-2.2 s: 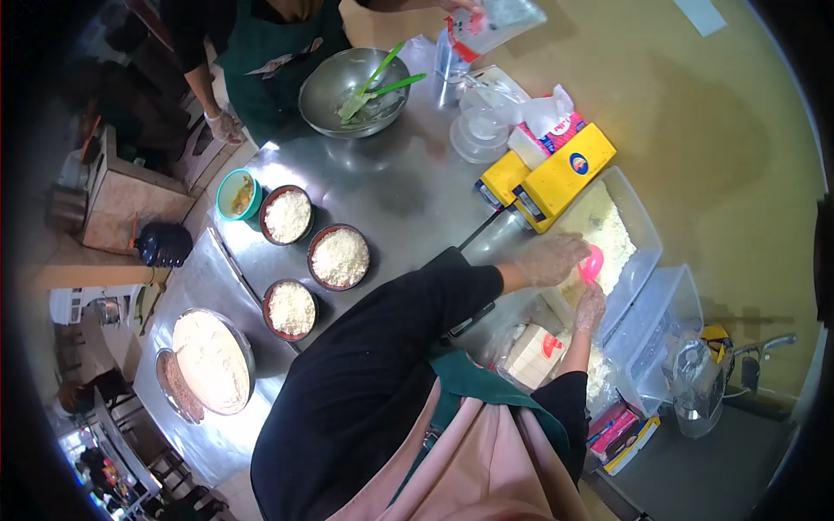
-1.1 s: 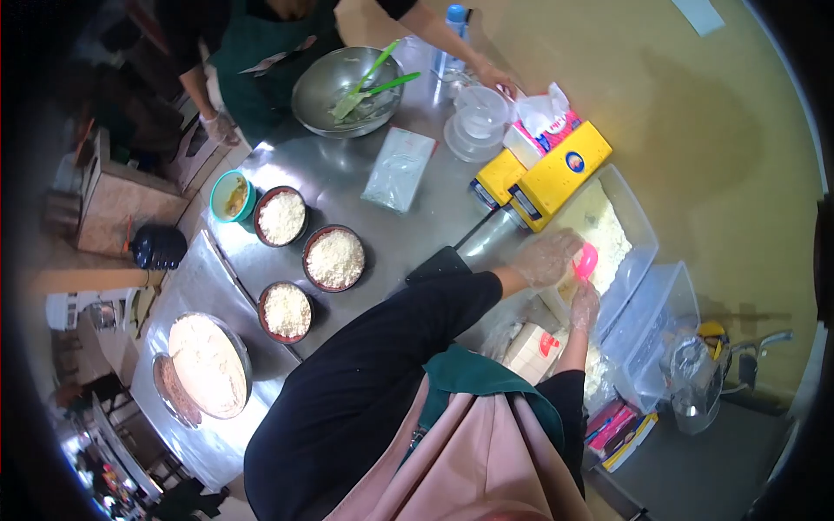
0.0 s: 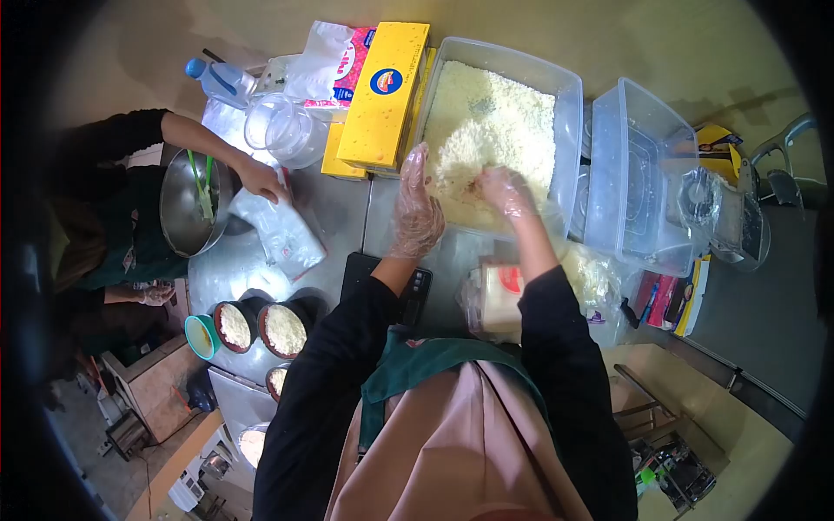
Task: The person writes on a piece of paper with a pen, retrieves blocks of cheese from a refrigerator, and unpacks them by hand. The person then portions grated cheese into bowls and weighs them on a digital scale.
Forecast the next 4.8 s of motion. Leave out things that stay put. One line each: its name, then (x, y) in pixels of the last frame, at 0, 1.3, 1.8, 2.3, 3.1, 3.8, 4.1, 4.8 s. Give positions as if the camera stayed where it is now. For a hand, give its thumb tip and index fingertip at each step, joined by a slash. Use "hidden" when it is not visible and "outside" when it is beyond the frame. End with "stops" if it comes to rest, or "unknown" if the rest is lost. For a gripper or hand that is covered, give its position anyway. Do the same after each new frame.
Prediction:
pink plastic scoop: (480, 182) (527, 183) (499, 211) (466, 199) (510, 216) (518, 164) (484, 160) (529, 89)
right hand: (480, 175)/(487, 180) (523, 187)/(539, 190) (510, 214)/(516, 215) (480, 199)/(493, 203) (525, 215)/(527, 219) (541, 182)/(542, 187) (506, 173)/(506, 178) (541, 103)/(543, 102)

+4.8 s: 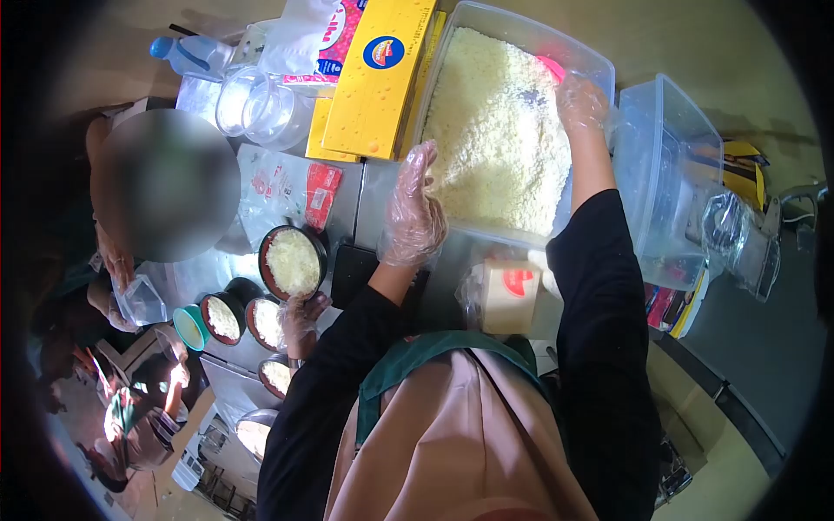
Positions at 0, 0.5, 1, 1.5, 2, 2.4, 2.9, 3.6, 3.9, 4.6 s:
pink plastic scoop: (551, 68) (516, 46) (548, 87) (572, 88) (563, 149) (550, 113) (568, 102) (519, 179) (529, 209) (540, 212)
left hand: (421, 195)/(419, 147) (420, 196)/(426, 148) (420, 196)/(425, 149) (418, 198)/(423, 150) (421, 199)/(425, 149) (419, 195)/(424, 149) (422, 196)/(428, 149) (428, 195)/(437, 154) (434, 200)/(447, 156) (605, 391)/(606, 390)
right hand: (565, 86)/(566, 83) (532, 57)/(539, 50) (557, 104)/(559, 98) (567, 103)/(575, 107) (564, 172)/(571, 175) (559, 126)/(566, 131) (568, 118)/(578, 117) (532, 227)/(530, 224) (555, 298)/(571, 266) (610, 373)/(613, 361)

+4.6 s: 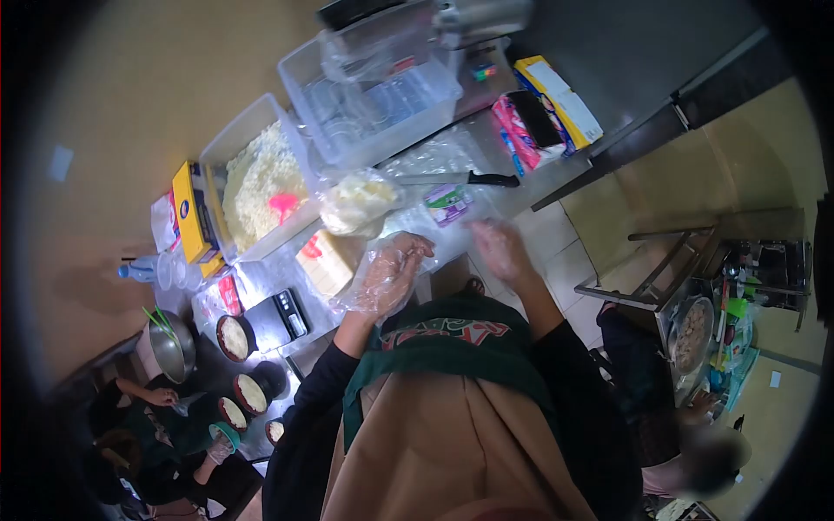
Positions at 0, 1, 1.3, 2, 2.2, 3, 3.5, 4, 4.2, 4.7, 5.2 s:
blue pen: (512, 152) (496, 139) (497, 155) (602, 155) (617, 147) (659, 147) (758, 161) (786, 157) (767, 129) stops
white paper note: hidden hidden hidden hidden (528, 79) (590, 48) (730, 97) (764, 89) (762, 88) (755, 84) (753, 82)
left hand: (415, 253)/(425, 252) (451, 161)/(454, 157) (486, 135)/(486, 134) (533, 75)/(519, 60) (525, 71)/(513, 64) (578, 46)/(572, 43) (722, 90)/(709, 75) (752, 91)/(752, 77) (752, 93)/(752, 80) (744, 90)/(746, 79) (744, 90)/(744, 76)
right hand: (481, 238)/(468, 225) (503, 156)/(502, 147) (512, 165)/(506, 152) (608, 166)/(600, 168) (618, 153)/(608, 151) (644, 135)/(638, 127) (768, 169)/(757, 150) (796, 160)/(789, 151) (768, 109)/(772, 119) (761, 102)/(766, 114) (757, 99)/(765, 113)

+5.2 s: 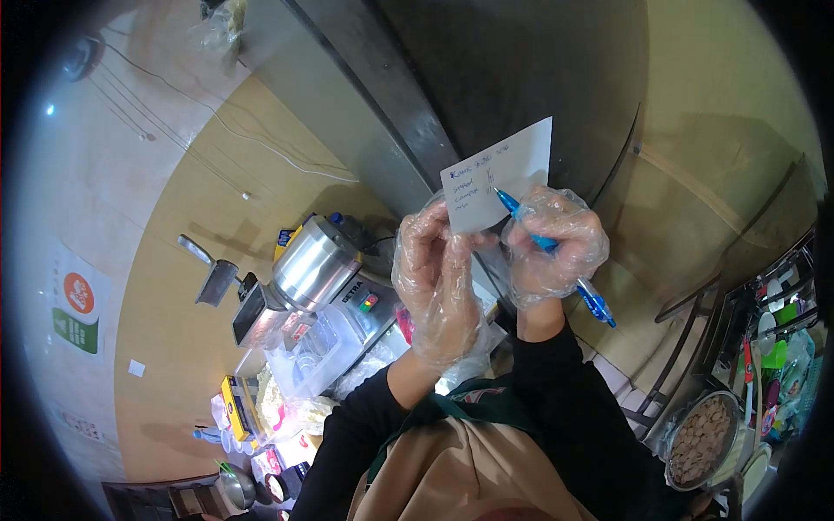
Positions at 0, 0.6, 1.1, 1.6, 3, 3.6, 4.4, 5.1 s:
blue pen: (551, 249) (555, 255) (552, 254) (553, 257) (579, 236) (546, 351) (444, 327) (450, 328)
white paper note: (496, 176) (495, 176) (495, 176) (494, 176) (498, 178) (389, 231) hidden hidden
left hand: (460, 238)/(453, 208) (460, 236)/(450, 207) (460, 235)/(452, 210) (459, 233)/(453, 209) (465, 234)/(460, 206) (359, 244)/(364, 233) (373, 300)/(372, 286) (349, 377)/(352, 362)
right hand: (495, 220)/(531, 225) (488, 232)/(528, 222) (494, 220)/(528, 223) (502, 223)/(530, 225) (548, 203)/(555, 204) (427, 353)/(430, 348) (419, 333)/(414, 315) (406, 333)/(402, 318)

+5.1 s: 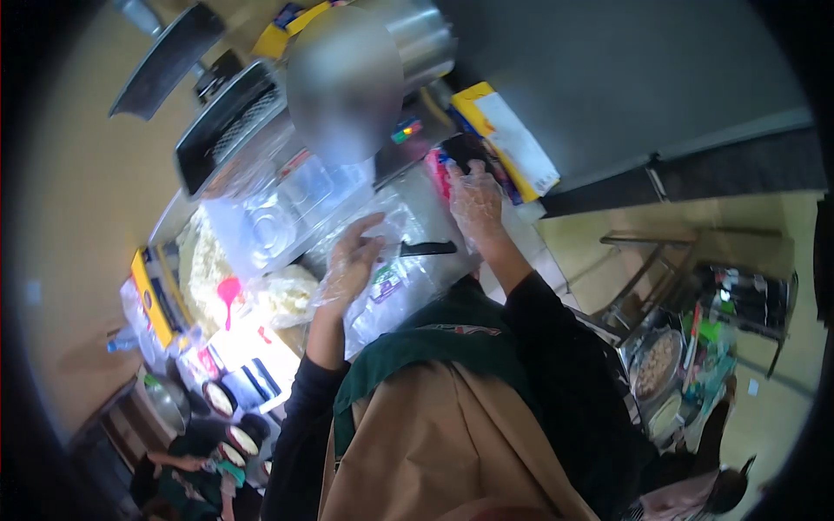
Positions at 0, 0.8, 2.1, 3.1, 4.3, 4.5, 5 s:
dark upper refrigerator door: (743, 163) (748, 162) (802, 214) (795, 191) stops
cheese block in loose plastic bag: hidden hidden hidden hidden (721, 238) (669, 243) (602, 273)
left hand: (383, 243)/(383, 219) (501, 281)/(503, 254) (613, 238)/(606, 212) (623, 243)/(592, 216) (733, 295)/(700, 209) (686, 283)/(651, 217) (540, 288)/(556, 231)
right hand: (458, 186)/(457, 164) (679, 185)/(678, 158) (791, 295)/(803, 309) unknown

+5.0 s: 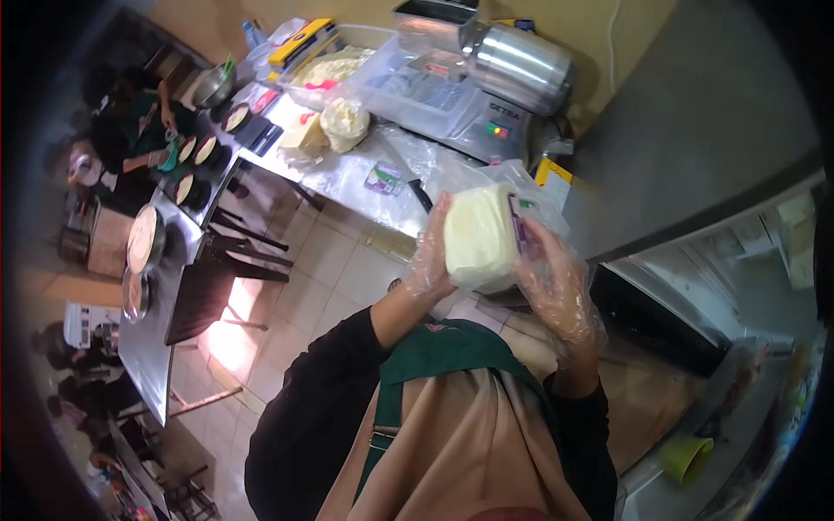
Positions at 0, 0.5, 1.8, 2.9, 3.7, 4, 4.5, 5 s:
cheese block in loose plastic bag: (485, 237) (459, 206) (321, 149) (177, 164) (266, 167) (285, 165) (289, 176) (278, 177)
tightly wrapped white cheese block: (803, 241) (803, 241) (806, 249) (443, 182) (390, 173) (350, 152) stops
left hand: (442, 193)/(490, 198) (475, 189)/(486, 169) (366, 139)/(337, 107) (158, 182)/(168, 165) (232, 155)/(260, 143) (266, 155)/(294, 149) (283, 158)/(314, 158) (266, 157)/(298, 150)
right hand: (519, 262)/(537, 214) (650, 331)/(676, 268) unknown

